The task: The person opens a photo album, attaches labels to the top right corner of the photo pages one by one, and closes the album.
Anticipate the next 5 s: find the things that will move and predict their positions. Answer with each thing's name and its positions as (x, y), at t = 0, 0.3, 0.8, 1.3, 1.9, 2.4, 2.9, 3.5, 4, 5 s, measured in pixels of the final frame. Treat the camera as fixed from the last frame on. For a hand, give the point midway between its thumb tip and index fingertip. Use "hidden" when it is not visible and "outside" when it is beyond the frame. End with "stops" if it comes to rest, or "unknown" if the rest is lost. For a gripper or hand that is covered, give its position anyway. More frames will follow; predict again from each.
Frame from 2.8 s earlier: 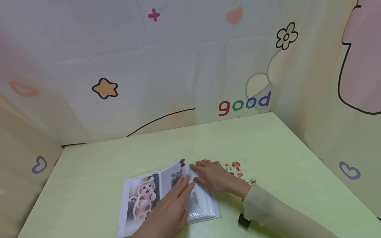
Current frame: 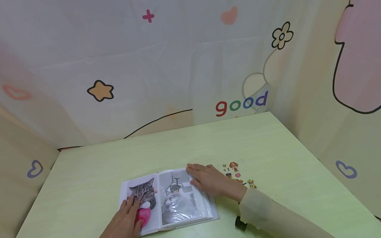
left hand: (148, 205) (152, 197) (172, 184) (198, 181) (219, 179) (225, 177) (228, 179) stops
right hand: (191, 171) (193, 169) (212, 162) (229, 163) (238, 168) (244, 175) (246, 180) stops

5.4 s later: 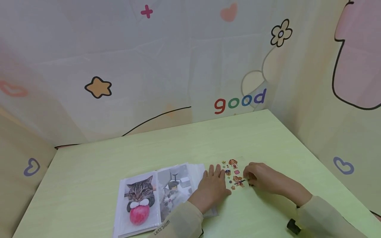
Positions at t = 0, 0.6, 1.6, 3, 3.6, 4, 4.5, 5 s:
yellow cartoon dog sticker: (251, 184) (251, 183) (254, 181) (256, 179) (256, 180) (255, 180) (253, 180) (243, 175)
right hand: (244, 177) (247, 177) (255, 180) (255, 173) (255, 174) (254, 175) (253, 174) (244, 170)

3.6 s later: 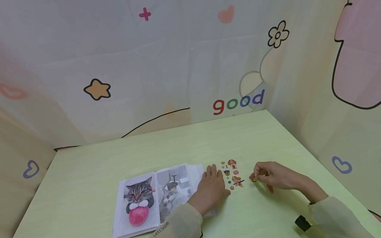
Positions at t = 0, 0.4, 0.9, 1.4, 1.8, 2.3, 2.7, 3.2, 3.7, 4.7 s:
yellow cartoon dog sticker: (254, 180) (253, 180) (251, 180) (242, 176) (231, 173) (216, 172) (201, 167) (177, 163) (160, 167) (149, 177)
left hand: (224, 177) (224, 177) (215, 179) (197, 181) (182, 186) (166, 192) (161, 194) (161, 193) (163, 193) (165, 196)
right hand: (254, 175) (253, 175) (252, 175) (242, 170) (231, 167) (216, 165) (200, 160) (177, 157) (161, 160) (151, 169)

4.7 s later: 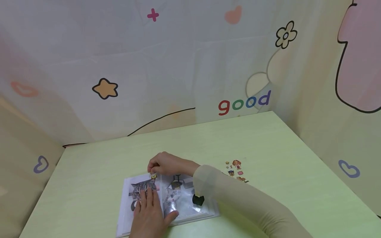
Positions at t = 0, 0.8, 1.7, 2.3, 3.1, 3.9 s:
right hand: (156, 168) (156, 170) (156, 173) (157, 174) (160, 178) (161, 189)

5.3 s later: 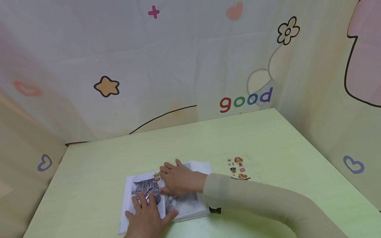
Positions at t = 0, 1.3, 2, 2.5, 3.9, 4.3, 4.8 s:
left hand: (168, 197) (168, 197) (168, 197) (168, 197) (168, 197) (176, 193) (186, 183)
right hand: (164, 178) (162, 183) (161, 186) (164, 178) (171, 169) (183, 161) (206, 156)

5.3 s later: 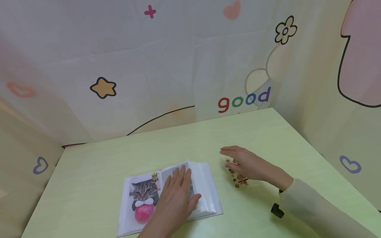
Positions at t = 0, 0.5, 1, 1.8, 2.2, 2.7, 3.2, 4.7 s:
left hand: (196, 177) (209, 170) (223, 168) (227, 171) stops
right hand: (222, 157) (232, 161) (235, 165) (230, 167) (230, 167) (230, 168) (230, 168) (232, 164)

